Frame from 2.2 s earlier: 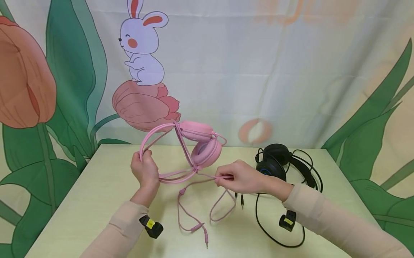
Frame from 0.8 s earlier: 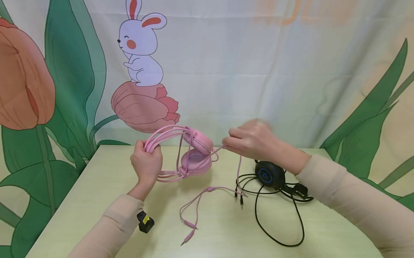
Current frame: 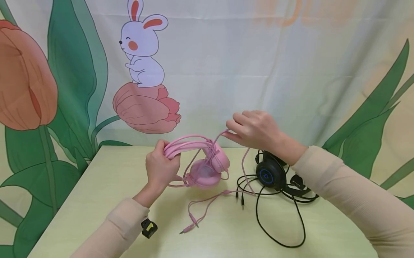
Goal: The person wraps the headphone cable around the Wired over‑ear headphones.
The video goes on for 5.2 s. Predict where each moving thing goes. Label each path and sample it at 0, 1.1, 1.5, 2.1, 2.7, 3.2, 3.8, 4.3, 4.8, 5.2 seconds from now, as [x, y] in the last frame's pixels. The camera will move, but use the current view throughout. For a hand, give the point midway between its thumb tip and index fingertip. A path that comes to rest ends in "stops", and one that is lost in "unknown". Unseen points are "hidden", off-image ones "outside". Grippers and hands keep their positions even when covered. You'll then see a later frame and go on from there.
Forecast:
pink wired over-ear headphones: [202, 163] [207, 171] [210, 176] [213, 177] [220, 179] [222, 171] [220, 160] [218, 150] [206, 141] [197, 143]
left hand: [173, 148] [173, 155] [174, 157] [178, 156] [182, 158] [181, 156] [176, 154] [173, 153] [165, 145] [159, 147]
right hand: [224, 130] [232, 125] [230, 124] [231, 124] [231, 128] [227, 139] unknown

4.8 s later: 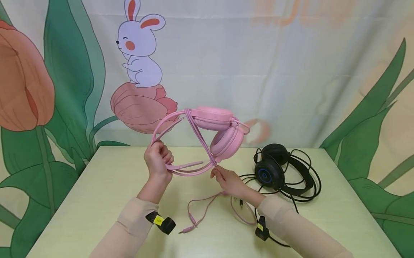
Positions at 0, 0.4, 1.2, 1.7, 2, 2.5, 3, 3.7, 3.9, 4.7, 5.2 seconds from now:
pink wired over-ear headphones: [204, 140] [195, 143] [185, 146] [183, 152] [181, 153] [183, 154] [182, 157] [185, 161] [187, 163] [199, 172] [204, 174]
left hand: [163, 145] [157, 147] [149, 148] [148, 152] [146, 152] [149, 153] [149, 154] [153, 154] [155, 153] [166, 156] [171, 158]
right hand: [208, 170] [205, 175] [209, 179] [214, 182] [217, 178] [219, 173] [222, 158] [218, 144] [219, 140] [227, 136] [228, 129]

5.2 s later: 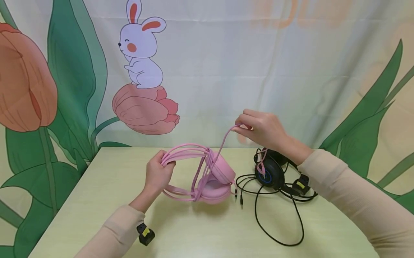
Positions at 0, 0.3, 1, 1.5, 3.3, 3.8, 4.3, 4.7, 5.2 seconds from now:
pink wired over-ear headphones: [204, 174] [208, 179] [212, 179] [214, 180] [219, 170] [218, 158] [210, 152] [205, 150] [200, 149]
left hand: [172, 158] [176, 161] [179, 163] [178, 165] [176, 162] [173, 156] [169, 154] [165, 154] [161, 153]
right hand: [228, 129] [227, 128] [231, 124] [230, 124] [223, 150] [218, 160] unknown

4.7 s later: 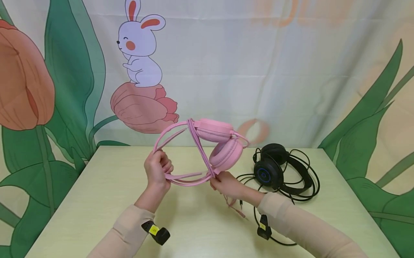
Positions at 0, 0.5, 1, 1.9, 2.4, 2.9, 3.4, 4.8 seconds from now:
pink wired over-ear headphones: [204, 150] [199, 148] [193, 149] [195, 156] [198, 162] [206, 171] [210, 173] [205, 164]
left hand: [164, 153] [160, 152] [156, 150] [160, 153] [166, 157] [173, 161] [175, 164] [169, 164]
right hand: [206, 176] [202, 177] [205, 181] [212, 180] [206, 171] [205, 167] [207, 165] [207, 172]

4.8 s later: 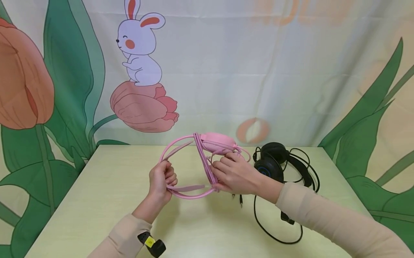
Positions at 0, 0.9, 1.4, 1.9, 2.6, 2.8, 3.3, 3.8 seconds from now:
pink wired over-ear headphones: [205, 163] [206, 165] [203, 166] [201, 167] [198, 166] stops
left hand: [169, 163] [170, 163] [173, 160] [174, 160] [170, 158] [167, 159] [159, 164] [159, 171]
right hand: [207, 171] [210, 174] [205, 172] [203, 171] [199, 169] [198, 168] [196, 164] [196, 163]

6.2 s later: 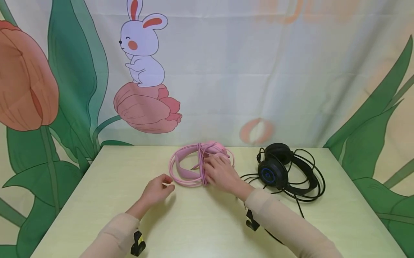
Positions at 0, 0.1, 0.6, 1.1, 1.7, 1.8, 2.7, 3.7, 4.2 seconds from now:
left hand: [172, 177] [172, 177] [176, 179] [180, 182] [185, 184] [186, 185] [189, 189] stops
right hand: [201, 165] [201, 166] [216, 165] [239, 159] [258, 157] [259, 158] [267, 166] [274, 185] [269, 180]

